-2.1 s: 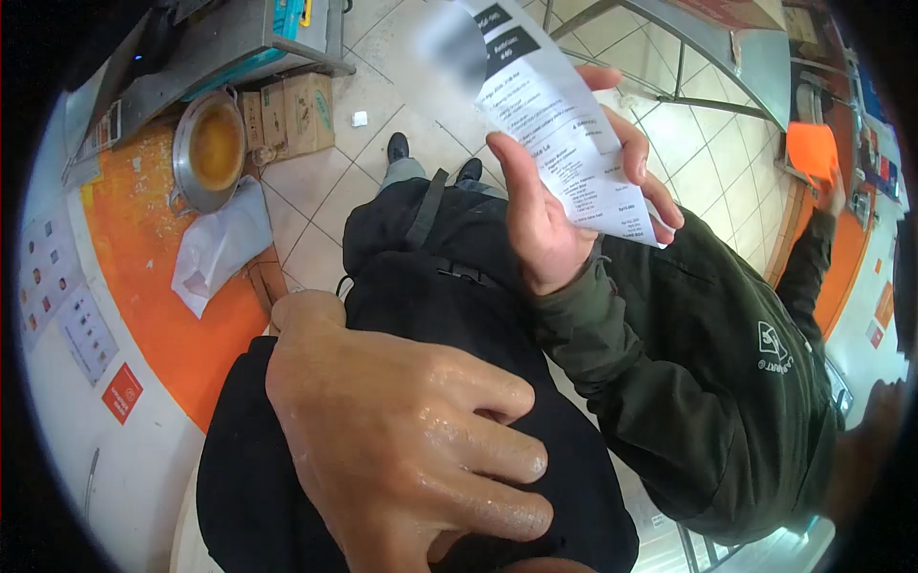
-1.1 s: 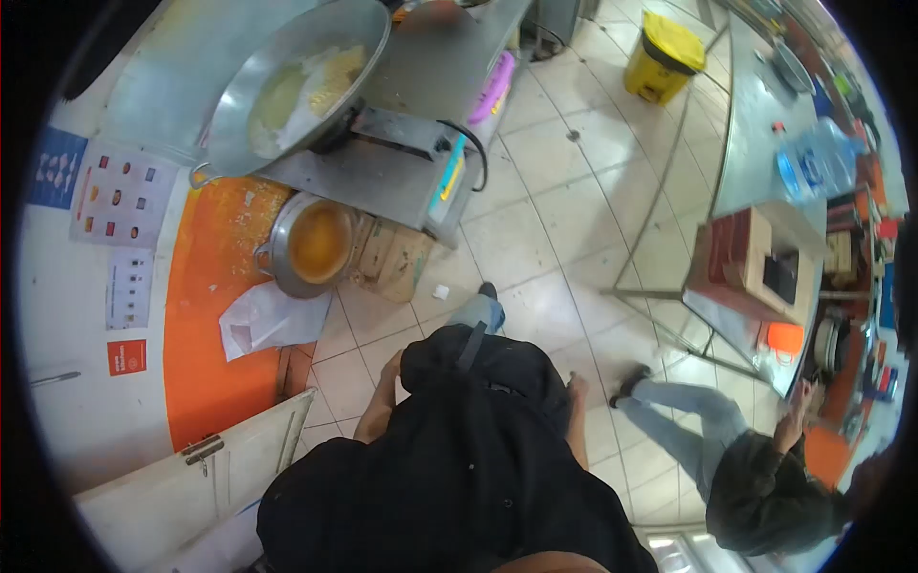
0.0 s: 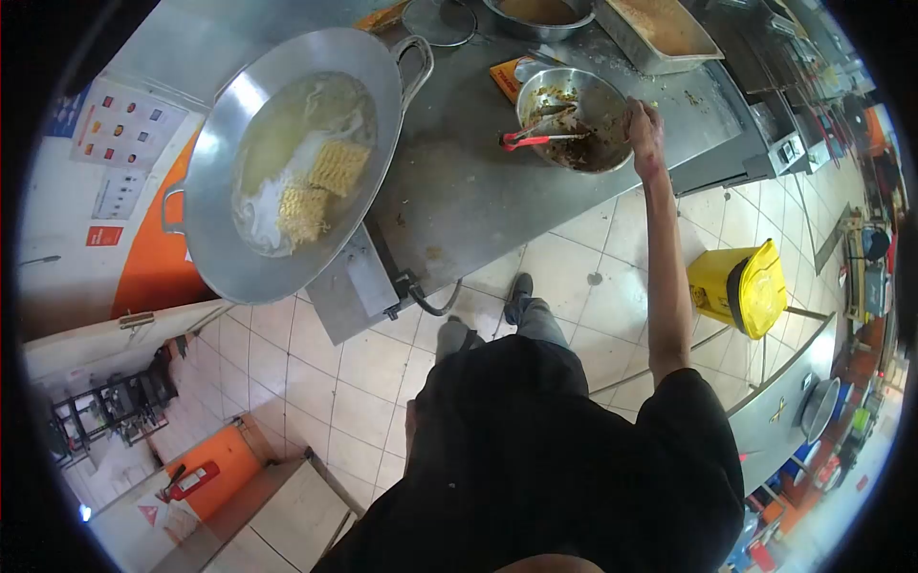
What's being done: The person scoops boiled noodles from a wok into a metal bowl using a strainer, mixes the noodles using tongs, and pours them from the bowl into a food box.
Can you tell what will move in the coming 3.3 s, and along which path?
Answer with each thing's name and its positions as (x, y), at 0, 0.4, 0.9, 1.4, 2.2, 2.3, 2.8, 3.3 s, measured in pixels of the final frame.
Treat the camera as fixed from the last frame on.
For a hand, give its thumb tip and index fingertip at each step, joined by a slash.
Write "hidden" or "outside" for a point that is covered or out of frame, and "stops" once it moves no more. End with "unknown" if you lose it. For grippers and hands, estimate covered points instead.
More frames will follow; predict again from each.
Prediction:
wire mesh strainer with long handle: (439, 20) (439, 20) (423, 18) (418, 21) outside (215, 46) (263, 163) (229, 195)
left hand: (423, 412)/(421, 416) (458, 431)/(457, 434) (489, 437)/(489, 440) (456, 419)/(455, 422) (428, 393)/(433, 396) (431, 394)/(435, 396) (437, 397)/(442, 398) (434, 390)/(437, 394)
right hand: (632, 98)/(619, 109) (563, 60)/(563, 55) (537, 54)/(539, 51) (553, 29)/(545, 31) (514, 56)/(511, 45) (423, 49)/(418, 24) (357, 120)/(339, 112) (315, 129)/(292, 120)

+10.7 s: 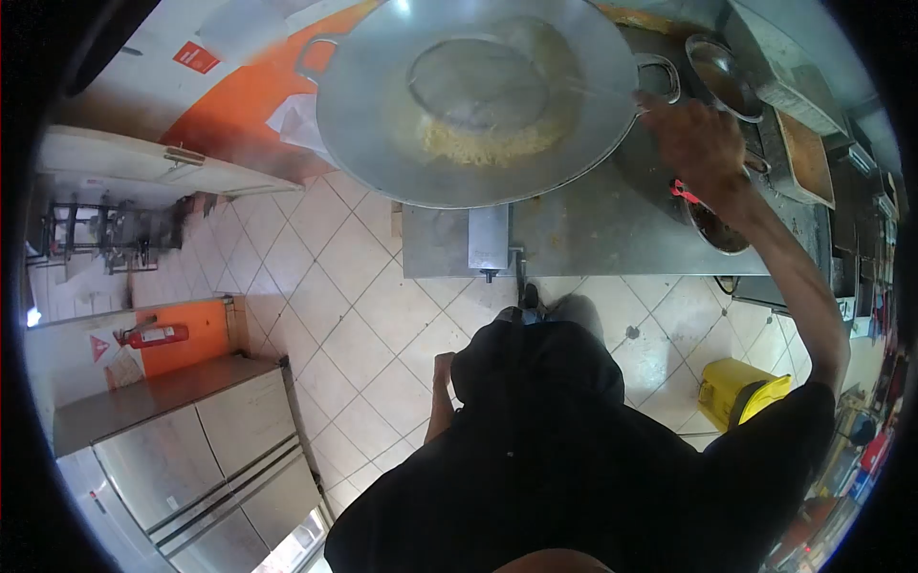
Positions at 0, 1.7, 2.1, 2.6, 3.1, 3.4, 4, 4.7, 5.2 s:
wire mesh strainer with long handle: (478, 86) (511, 68) (556, 101) (433, 103) (442, 101) (431, 67) (496, 65) (443, 67) (472, 100)
right hand: (654, 123)/(645, 102) (654, 107)/(656, 87) (657, 110)/(669, 92) (543, 117)/(550, 98) (625, 126)/(613, 100) (612, 115)/(615, 97) (599, 97)/(610, 78) (622, 79)/(631, 69) (579, 118)/(588, 95)

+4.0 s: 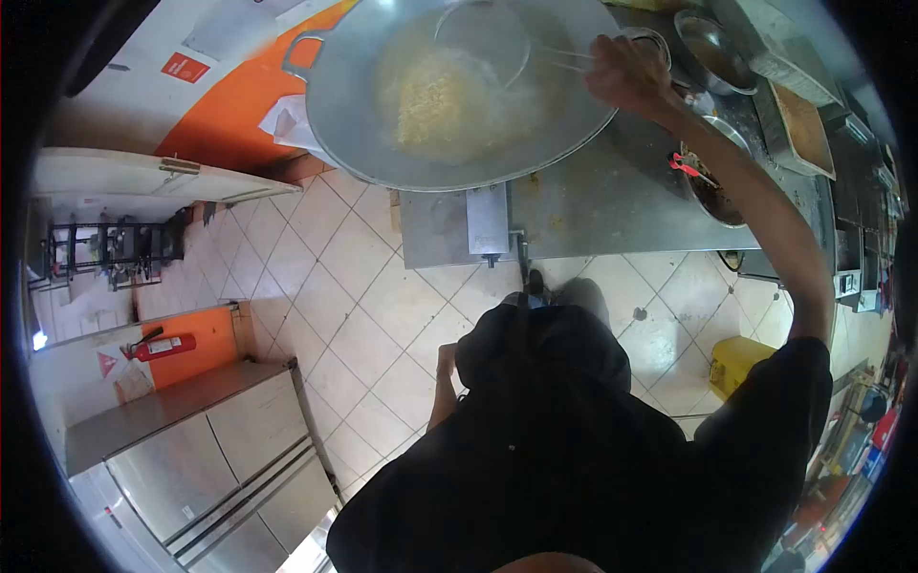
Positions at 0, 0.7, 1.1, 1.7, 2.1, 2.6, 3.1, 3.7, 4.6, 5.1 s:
wire mesh strainer with long handle: (482, 46) (427, 48) (461, 82) (409, 91) (448, 78) (467, 111) (520, 92) (517, 45) (431, 85) (385, 49)
left hand: (462, 346)/(465, 348) (461, 343)/(465, 347) (459, 342)/(464, 346) (461, 341)/(463, 346) (460, 344)/(465, 345) (463, 341)/(466, 344) (465, 348)/(467, 352) (467, 352)/(463, 351) (476, 359)/(482, 358) (475, 359)/(481, 359)
right hand: (589, 70)/(598, 51) (608, 46)/(617, 37) (570, 93)/(578, 70) (582, 106)/(591, 91) (662, 86)/(676, 78) (618, 119)/(623, 98) (623, 83)/(627, 63) (666, 2)/outside (528, 69)/(553, 70) (536, 41)/(565, 38)

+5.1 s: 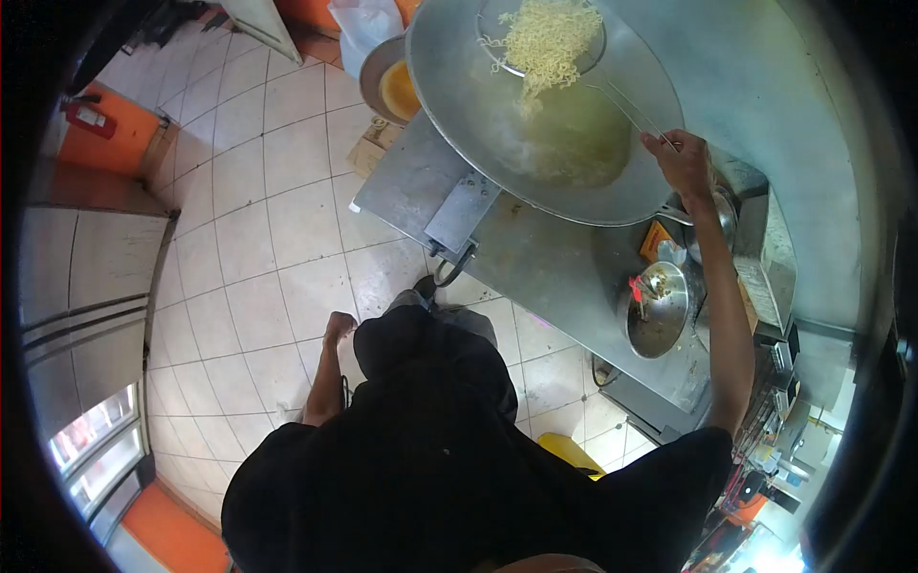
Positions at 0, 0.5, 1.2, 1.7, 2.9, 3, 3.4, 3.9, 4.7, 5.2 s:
wire mesh strainer with long handle: (542, 32) (583, 88) (605, 100) (538, 114) (597, 48) (574, 58) (611, 79) (565, 126) (546, 85) (595, 123)
left hand: (351, 323)/(356, 326) (351, 315)/(358, 318) (350, 317)/(356, 320) (352, 318)/(357, 322) (350, 316)/(354, 320) (351, 317)/(354, 322) (350, 315)/(352, 319) (351, 318)/(349, 322) (347, 318)/(348, 320) (366, 285)/(369, 287)
right hand: (645, 138)/(660, 152) (680, 185)/(698, 181) (685, 191)/(701, 196) (653, 204)/(668, 205) (702, 193)/(718, 205) (684, 194)/(701, 200) (709, 201)/(724, 205) (655, 213)/(673, 209) (651, 193)/(670, 211) (670, 217)/(687, 221)

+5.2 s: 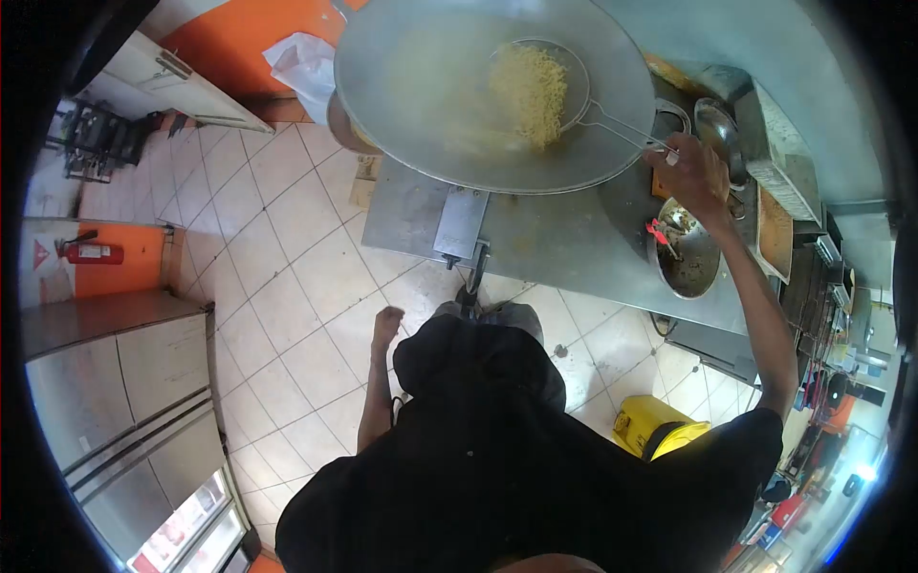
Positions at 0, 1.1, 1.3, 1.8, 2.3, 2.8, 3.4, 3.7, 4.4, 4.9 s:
wire mesh strainer with long handle: (539, 89) (491, 89) (500, 83) (513, 50) (493, 59) (502, 88) (585, 106) (611, 61) (474, 91) (486, 95)
left hand: (400, 315)/(405, 316) (448, 264)/(456, 273) (451, 265)/(452, 275) (453, 265)/(449, 276) (453, 265)/(451, 276) (454, 264)/(452, 275) (453, 264)/(450, 276) (454, 265)/(447, 275) (456, 265)/(444, 270) (455, 263)/(445, 267)
right hand: (650, 153)/(671, 149) (620, 166)/(643, 177) (627, 167)/(652, 183) (652, 128)/(670, 133) (607, 122)/(629, 114) (587, 139)/(607, 120) (715, 149)/(738, 137) (714, 129)/(733, 126) (614, 130)/(640, 133) (640, 139)/(653, 136)

